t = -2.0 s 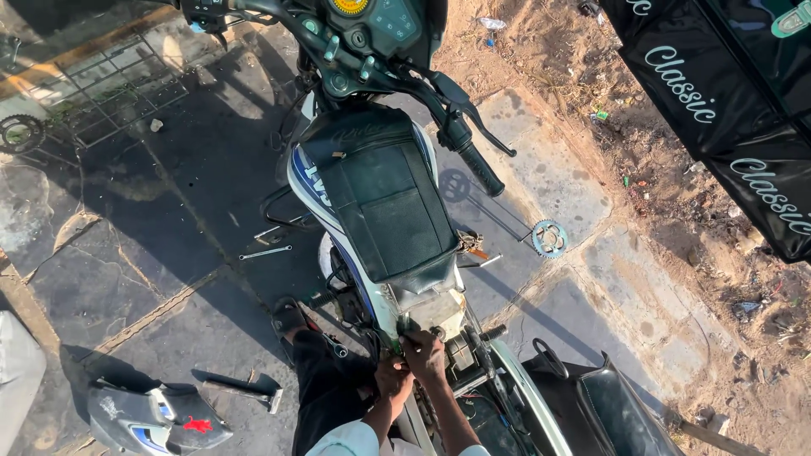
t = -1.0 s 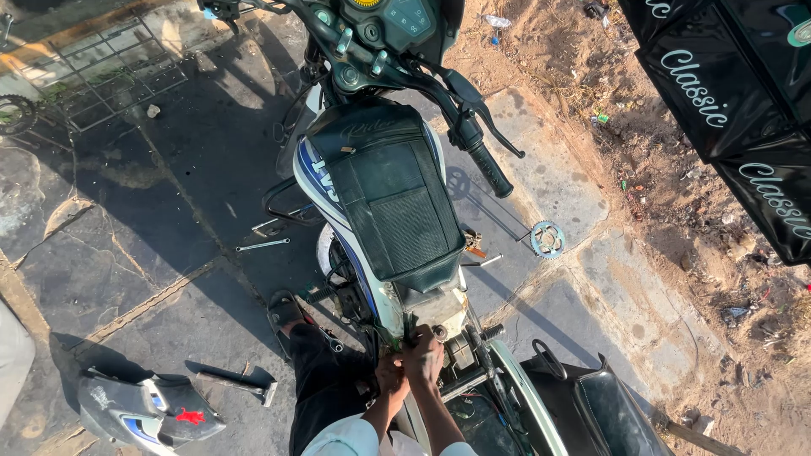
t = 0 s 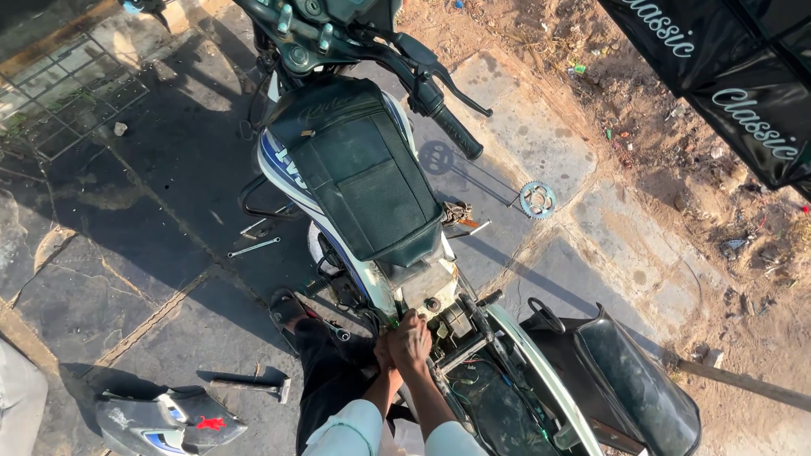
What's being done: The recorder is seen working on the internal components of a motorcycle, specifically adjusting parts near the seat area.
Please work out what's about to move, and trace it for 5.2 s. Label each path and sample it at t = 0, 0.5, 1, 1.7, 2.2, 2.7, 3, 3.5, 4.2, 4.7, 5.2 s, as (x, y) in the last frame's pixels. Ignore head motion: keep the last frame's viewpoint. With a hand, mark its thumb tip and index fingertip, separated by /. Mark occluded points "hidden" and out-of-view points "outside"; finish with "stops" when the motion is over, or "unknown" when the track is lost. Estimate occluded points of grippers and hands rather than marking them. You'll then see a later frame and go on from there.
left hand: (396, 330)/(406, 329) (409, 336)/(410, 337) (406, 335)/(411, 334) (406, 323)/(409, 334) (403, 335)/(402, 334) (405, 339)/(394, 330) (413, 354)/(419, 333) (418, 354)/(423, 345) (409, 338)/(407, 331) (407, 338)/(404, 339) (402, 334)/(393, 327)
right hand: (395, 329)/(409, 320) (411, 321)/(411, 322) (416, 318)/(420, 321) (422, 336)/(423, 330) (409, 343)/(407, 332) (419, 335)/(422, 331) (433, 333)/(431, 327) (425, 333)/(423, 340) (414, 331)/(414, 324) (406, 332)/(405, 318) (407, 332)/(403, 314)

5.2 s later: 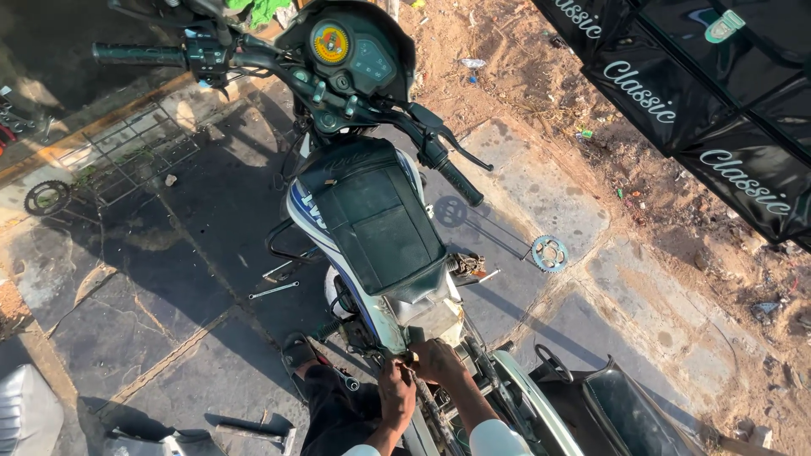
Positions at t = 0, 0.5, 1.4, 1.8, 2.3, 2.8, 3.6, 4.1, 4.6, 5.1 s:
thin black rubber strip: hidden hidden hidden (402, 357) (408, 353) (408, 351) (468, 309) (473, 326) (458, 333) (461, 338)
left hand: (410, 369)/(401, 360) (410, 366)/(404, 362) (404, 365)/(404, 355) (411, 354)/(402, 350) (408, 348)/(397, 344) (413, 345)/(407, 346) (441, 362)/(432, 360) (462, 346)/(458, 339) (457, 350)/(448, 350) (460, 351)/(454, 349)
right hand: (414, 365)/(411, 349) (413, 365)/(413, 347) (416, 378)/(420, 370) (430, 378)/(429, 378) (427, 369)/(422, 370) (446, 400)/(450, 400) (474, 316)/(474, 314) (476, 329)/(481, 327) (470, 323)/(470, 330) (472, 323)/(469, 329)

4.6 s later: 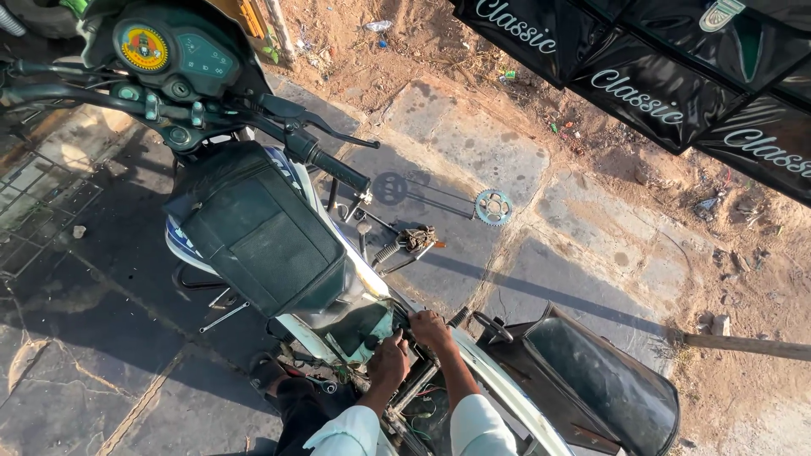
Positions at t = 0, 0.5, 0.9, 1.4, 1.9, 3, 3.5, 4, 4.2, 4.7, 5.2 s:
thin black rubber strip: (404, 324) (409, 328) (410, 331) (400, 346) (400, 347) (401, 332) (388, 331) (388, 326) (392, 337) (392, 340) (395, 329)
left hand: (406, 341)/(399, 343) (408, 343)/(404, 342) (413, 334)/(399, 338) (385, 335)/(384, 343) (365, 354)/(360, 352) (393, 336)/(386, 337) (391, 336)/(380, 337) (382, 331)/(372, 316) (375, 330)/(381, 311) (379, 330)/(381, 331) (384, 342)/(386, 340)
right hand: (411, 312)/(416, 317) (415, 311)/(418, 316) (419, 327)/(419, 325) (402, 344)/(410, 341) (402, 336)/(396, 349) (417, 314)/(405, 298) (392, 331)/(383, 318) (394, 326)/(394, 317) (400, 347)/(400, 341) (398, 350)/(399, 346) (405, 331)/(405, 329)

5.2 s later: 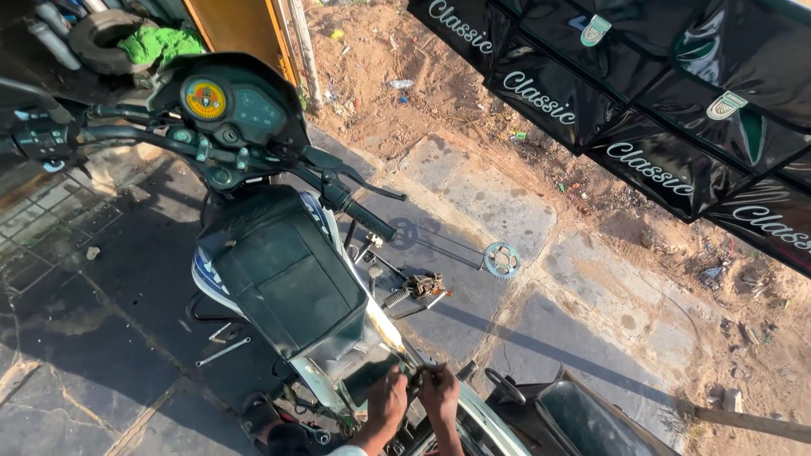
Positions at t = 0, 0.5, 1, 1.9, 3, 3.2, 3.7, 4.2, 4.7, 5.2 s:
thin black rubber strip: (416, 371) (411, 371) (416, 359) (409, 366) (414, 363) (416, 361) (416, 354) (414, 354) (428, 360) (424, 355)
left hand: (405, 383)/(406, 382) (404, 378)/(404, 377) (412, 381)/(404, 373) (411, 382)/(404, 379) (415, 376)/(406, 370) (417, 367)/(406, 367) (417, 365)/(410, 363) (417, 362)/(411, 362) (417, 363)/(413, 359) (415, 372)/(409, 358)
right hand: (426, 374)/(426, 372) (419, 369)/(414, 357) (428, 359)/(423, 339) (413, 372)/(406, 356) (422, 359)/(423, 347) (424, 357)/(423, 352) (416, 358)/(415, 346) (414, 359)/(413, 348) (442, 358)/(438, 351) (442, 350)/(424, 346)

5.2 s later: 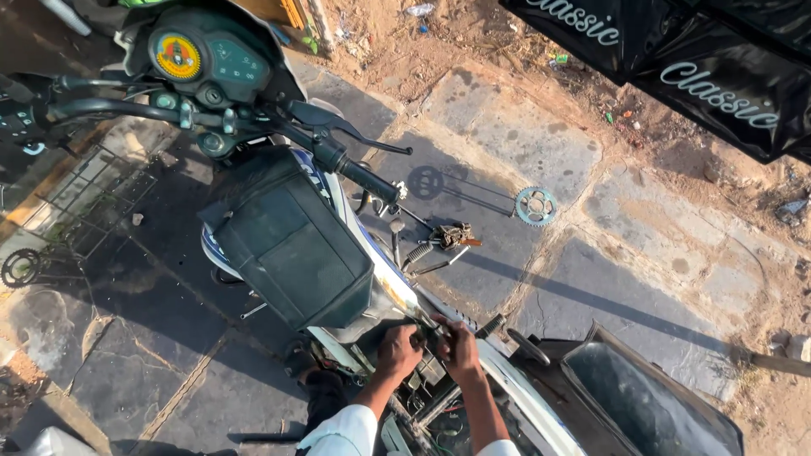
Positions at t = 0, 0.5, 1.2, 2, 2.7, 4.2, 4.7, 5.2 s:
thin black rubber strip: (431, 329) (421, 339) (419, 341) (420, 338) (420, 339) (425, 343) (429, 341) (419, 337)
left hand: (421, 346)/(415, 333) (409, 333)/(418, 328) (417, 345)/(411, 341) (418, 343)/(413, 345) (419, 346)/(412, 340) (419, 347)/(411, 337) (418, 338)/(409, 336) (410, 331)/(402, 330)
right hand: (449, 324)/(431, 320) (434, 337)/(424, 346) (425, 333)/(420, 321) (423, 337)/(416, 331) (423, 341)/(420, 335) (425, 349)/(431, 342) (438, 332)/(434, 341) (425, 337)/(426, 341)

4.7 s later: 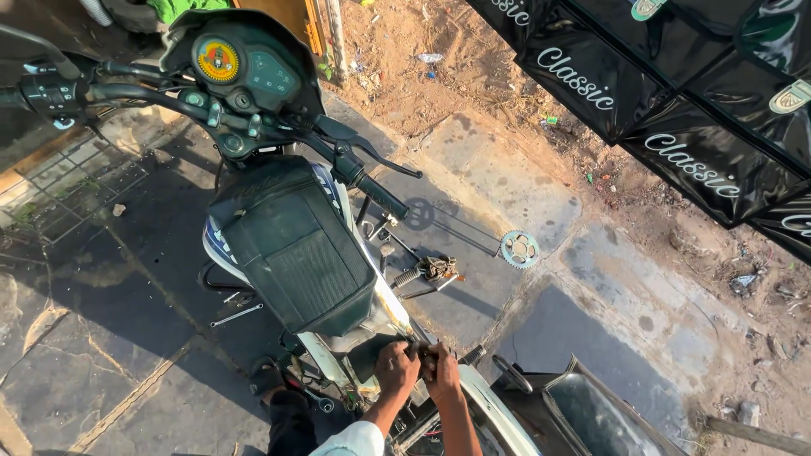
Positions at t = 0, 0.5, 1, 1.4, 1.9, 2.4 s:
left hand: (413, 346)/(404, 344) (406, 339)/(398, 337) (410, 336)/(406, 345) (317, 365)/(319, 357) (269, 288)/(274, 290) (265, 292)/(266, 291)
right hand: (434, 343)/(429, 352) (425, 346)/(424, 350) (425, 357)/(426, 351) (445, 356)/(460, 348) outside (283, 450)/(293, 450)

